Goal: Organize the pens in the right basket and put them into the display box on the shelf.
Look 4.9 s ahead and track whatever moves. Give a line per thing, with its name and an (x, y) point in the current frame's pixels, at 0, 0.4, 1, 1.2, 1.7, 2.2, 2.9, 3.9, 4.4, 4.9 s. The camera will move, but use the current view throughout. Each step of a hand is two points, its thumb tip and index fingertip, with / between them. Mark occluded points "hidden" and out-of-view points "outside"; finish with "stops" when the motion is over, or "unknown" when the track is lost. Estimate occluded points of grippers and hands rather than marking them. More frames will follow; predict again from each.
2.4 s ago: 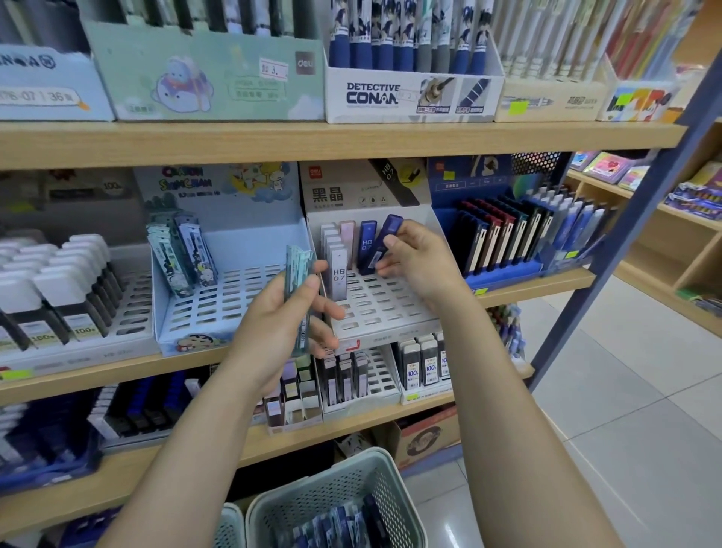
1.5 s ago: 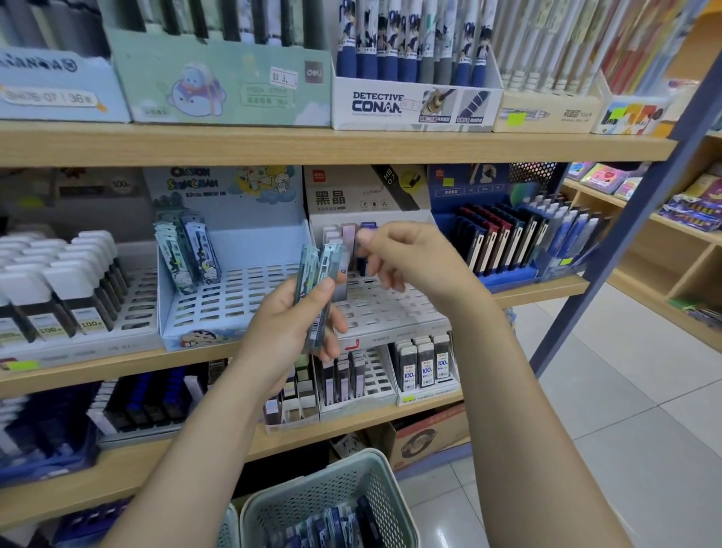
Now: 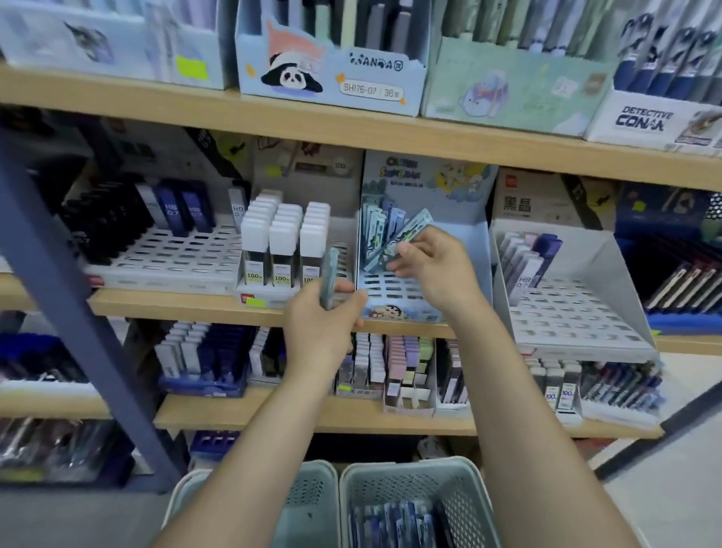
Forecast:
teal cartoon lead case: (399, 240) (387, 240) (386, 240) (383, 242) (373, 244) (376, 239) (376, 239) (376, 239) hidden hidden
teal cartoon lead case: (329, 279) (337, 278) (333, 281) (333, 281) (334, 281) (348, 267) (356, 265) (393, 246) (381, 243) (378, 249)
left hand: (362, 287)/(354, 287) (364, 287)/(355, 274) (364, 289)/(355, 273) (364, 289)/(354, 274) (364, 289)/(355, 273) (359, 269)/(353, 271) (349, 280)/(366, 275) (378, 296)/(359, 251) stops
right hand: (402, 244)/(405, 254) (389, 242)/(395, 256) (382, 246)/(396, 269) (382, 244)/(398, 265) (376, 252)/(388, 269) (379, 253)/(391, 264) (385, 248)/(387, 253) (396, 252)/(397, 265) (385, 246)/(394, 263) (378, 257)/(395, 278)

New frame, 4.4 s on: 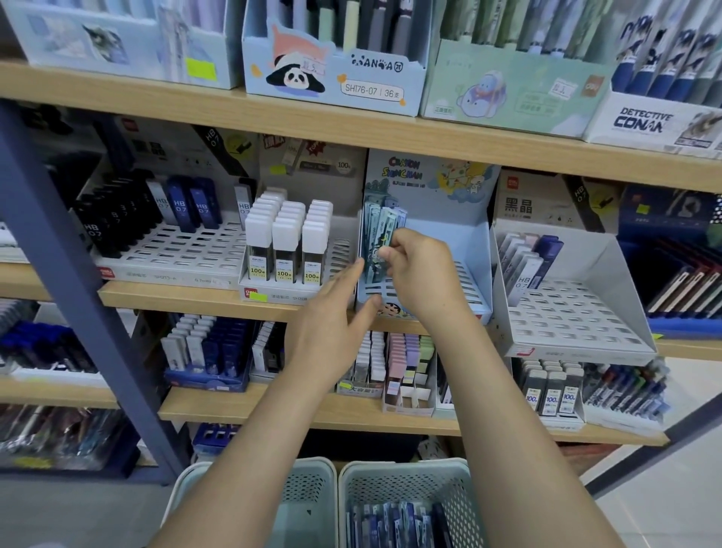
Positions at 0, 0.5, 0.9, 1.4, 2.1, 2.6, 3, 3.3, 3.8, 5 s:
left hand: (376, 292)/(360, 249) (377, 292)/(360, 251) (377, 294)/(361, 251) (377, 292)/(361, 251) (380, 294)/(366, 249) (372, 314)/(364, 304) (355, 476)/(342, 445) (350, 525)/(333, 486) stops
right hand: (385, 244)/(394, 261) (379, 255)/(395, 275) (379, 248)/(386, 263) (377, 245)/(387, 252) (390, 269)/(396, 263) (414, 296)/(412, 292) (387, 462)/(399, 484) (368, 522)/(386, 518) (361, 531)/(384, 531) (343, 533)/(366, 533)

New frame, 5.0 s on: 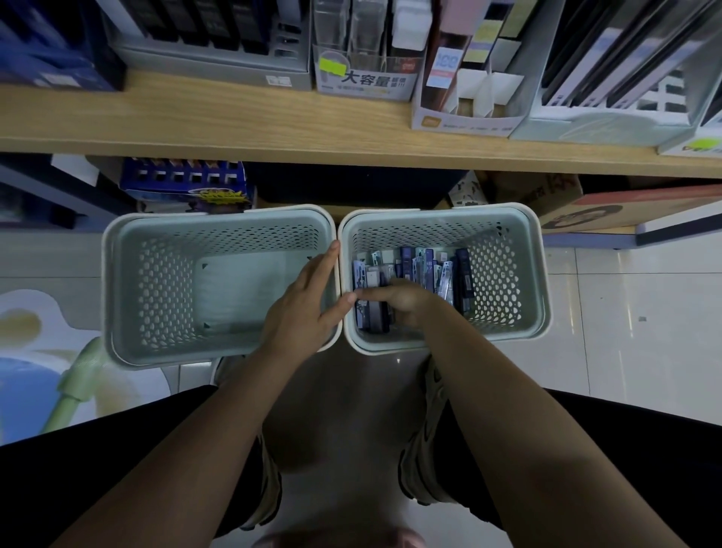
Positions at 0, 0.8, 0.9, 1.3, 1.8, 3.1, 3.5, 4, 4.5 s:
grey HB lead case: hidden (413, 231) (426, 218) hidden hidden hidden hidden hidden hidden
blue cartoon lead case: hidden (386, 219) (398, 187) hidden hidden hidden hidden hidden hidden
left hand: (353, 290)/(333, 238) (438, 291)/(408, 234) (457, 280)/(428, 209) unknown
right hand: (348, 287)/(377, 279) (373, 252)/(359, 246) (380, 229)/(366, 223) unknown

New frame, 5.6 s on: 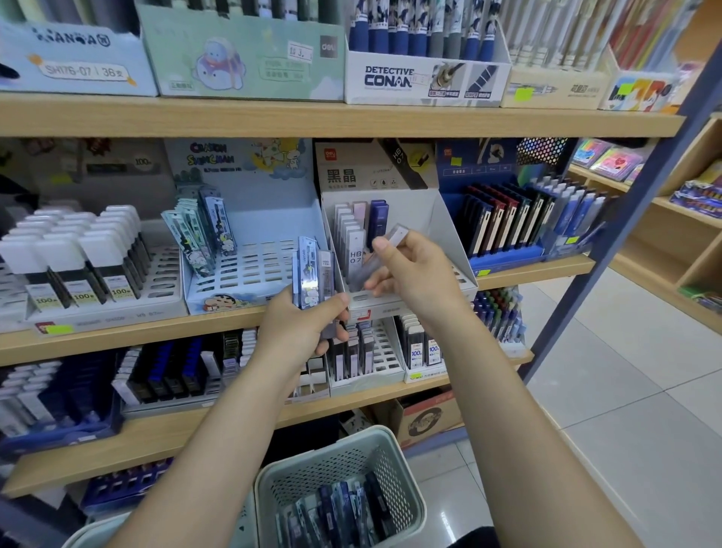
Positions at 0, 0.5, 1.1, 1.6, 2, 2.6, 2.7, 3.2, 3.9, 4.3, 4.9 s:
grey HB lead case: (378, 259) (366, 255) (359, 263) hidden hidden hidden hidden hidden hidden hidden hidden
grey HB lead case: (326, 287) (324, 285) (319, 283) (344, 278) (346, 294) (375, 280) (382, 276) (383, 266) (370, 262) (363, 261) (362, 263)
dark purple lead case: hidden hidden hidden (331, 272) (320, 276) (347, 278) (343, 276) (326, 288) (322, 288) (322, 284) (319, 281)
blue cartoon lead case: (308, 273) (306, 273) (299, 269) (311, 264) (297, 266) (329, 270) (324, 269) (307, 272) (298, 271) (290, 267) (288, 267)
left hand: (345, 294)/(337, 295) (343, 292)/(334, 292) (340, 285)/(332, 284) (358, 295)/(337, 282) (345, 286)/(335, 291) (369, 297)/(357, 294) (363, 290)/(352, 291) (338, 299)/(335, 290) (332, 295)/(328, 291) (331, 288)/(323, 287) (324, 280)/(320, 284)
right hand: (376, 240)/(374, 248) (352, 246)/(366, 258) (347, 262)/(372, 270) (332, 256)/(356, 272) (359, 256)/(342, 255) (366, 256)/(367, 264) (379, 249)/(377, 258) (385, 245)/(383, 251) (361, 254)/(371, 263) (351, 257)/(370, 231) (351, 261)/(368, 227)

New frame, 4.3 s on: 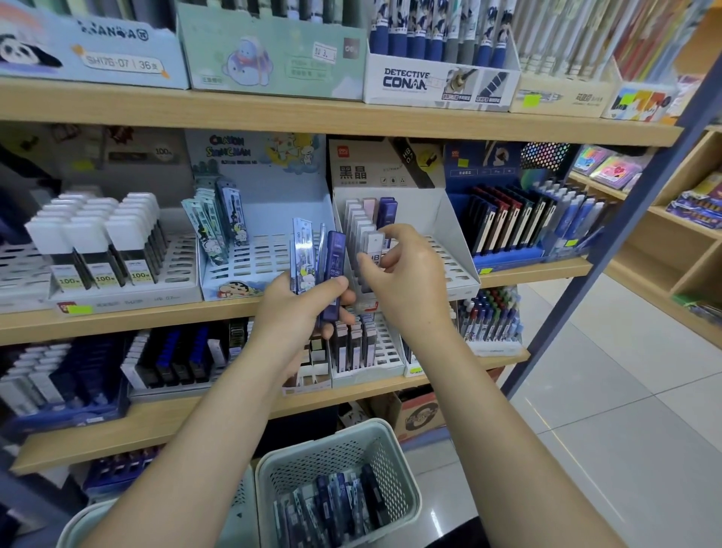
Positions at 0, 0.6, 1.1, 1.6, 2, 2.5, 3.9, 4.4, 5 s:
dark purple lead case: (333, 275) (331, 272) (343, 261) (397, 244) (388, 254) hidden hidden hidden hidden
blue cartoon lead case: (303, 258) (302, 257) (308, 253) (332, 239) (339, 240) (324, 259) (263, 223) (248, 214) (228, 219)
blue cartoon lead case: hidden hidden hidden (353, 250) (356, 245) hidden (200, 262) (195, 244) (195, 249)
left hand: (342, 279)/(333, 278) (336, 271)/(331, 275) (345, 273)/(337, 272) (375, 254)/(382, 263) (385, 268)/(379, 264) (358, 268)/(355, 259) (220, 268)/(222, 279) (205, 262)/(213, 267) (207, 262)/(209, 259)
right hand: (362, 250)/(380, 226) (361, 254)/(379, 222) (360, 251)/(382, 220) (410, 229)/(393, 223) (397, 246)/(391, 239) (364, 270)/(349, 263) (263, 232)/(259, 231) (255, 219)/(253, 225) (244, 226)/(246, 234)

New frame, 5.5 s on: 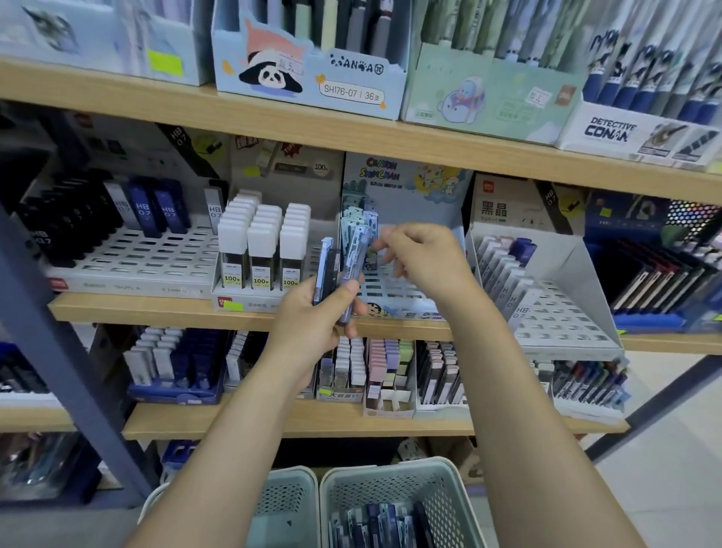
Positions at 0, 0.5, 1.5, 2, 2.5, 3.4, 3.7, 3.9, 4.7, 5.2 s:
blue cartoon lead case: (352, 266) (375, 261) (388, 239) (378, 245) stops
blue cartoon lead case: (323, 271) (327, 282) (330, 280) (335, 277) (339, 274) (463, 277) (476, 273) (475, 260) stops
black pencil lead case: (333, 278) (339, 284) (343, 291) (348, 296) (365, 273) (594, 243) (572, 259) (551, 259) (534, 259) (525, 262)
left hand: (351, 280)/(359, 279) (361, 287)/(365, 299) (352, 284)/(362, 295) (349, 286)/(365, 296) (361, 277)/(363, 292) (480, 286)/(483, 309) (502, 271)/(491, 298) (512, 255)/(496, 275) (526, 259)/(493, 272) (518, 260)/(493, 273)
right hand: (384, 230)/(379, 251) (365, 268)/(380, 276) (392, 241)/(393, 239) (376, 249)/(380, 260) (373, 240)/(385, 273) (604, 231)/(602, 238) (585, 244)/(576, 247) (554, 248)/(552, 252) (538, 253)/(531, 254) (528, 259)/(520, 257)

